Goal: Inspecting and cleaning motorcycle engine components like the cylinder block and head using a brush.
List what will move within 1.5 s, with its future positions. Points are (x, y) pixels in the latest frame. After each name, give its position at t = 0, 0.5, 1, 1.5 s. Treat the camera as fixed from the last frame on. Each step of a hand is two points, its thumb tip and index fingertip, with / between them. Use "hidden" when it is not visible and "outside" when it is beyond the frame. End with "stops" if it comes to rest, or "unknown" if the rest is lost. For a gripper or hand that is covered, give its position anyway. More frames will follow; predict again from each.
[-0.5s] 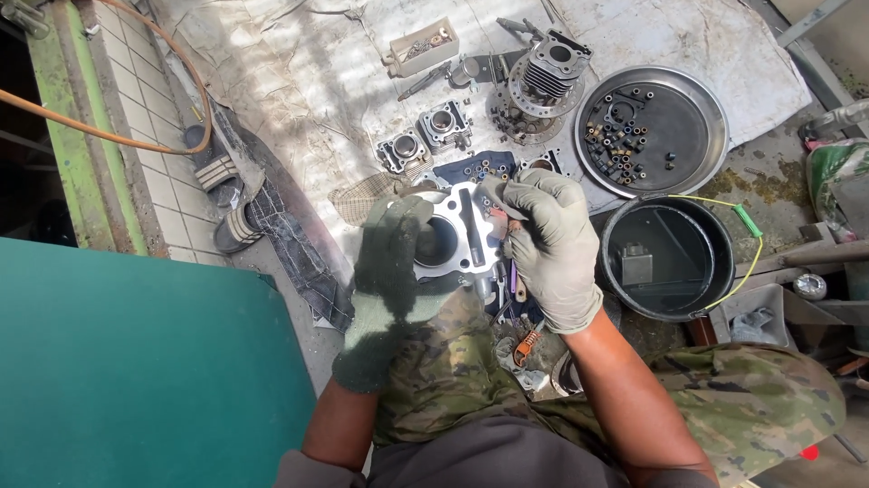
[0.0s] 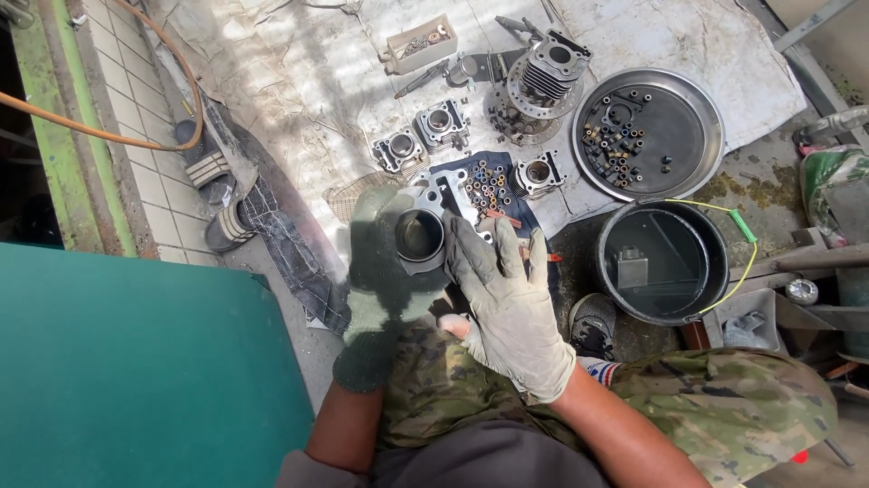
left hand: (449, 255)/(403, 208) (425, 268)/(394, 231) (402, 273)/(382, 250) (383, 287)/(367, 268)
right hand: (437, 312)/(448, 241) (417, 290)/(442, 198) (412, 287)/(438, 195) (417, 313)/(449, 213)

